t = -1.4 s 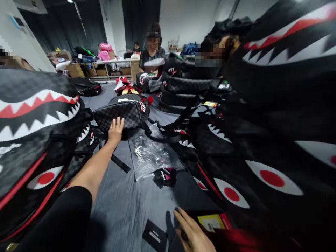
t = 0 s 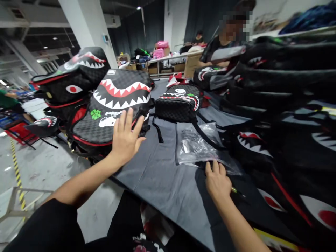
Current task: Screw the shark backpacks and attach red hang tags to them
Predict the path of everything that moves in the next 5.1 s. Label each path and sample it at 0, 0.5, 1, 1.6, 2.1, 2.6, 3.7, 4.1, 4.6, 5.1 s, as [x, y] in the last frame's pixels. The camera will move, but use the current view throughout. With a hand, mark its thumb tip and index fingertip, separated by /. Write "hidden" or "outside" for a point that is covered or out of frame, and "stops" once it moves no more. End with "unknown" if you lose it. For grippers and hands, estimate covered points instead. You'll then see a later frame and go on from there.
black checkered shark backpack: [114, 106] [92, 108] [137, 251] [155, 202] [162, 209] [146, 203] [153, 188] [152, 182] stops
green electric screwdriver: [235, 190] [241, 204] [215, 210] [171, 219] outside outside [217, 251] [217, 225] [210, 216] [209, 212]
left hand: [144, 140]/[145, 121] [71, 93]/[75, 83] [79, 173]/[85, 168] outside [219, 197]/[213, 184] [193, 226]/[179, 208] [188, 192]/[185, 192] [185, 192]/[181, 192] stops
right hand: [212, 171]/[209, 164] [211, 178]/[208, 168] unknown

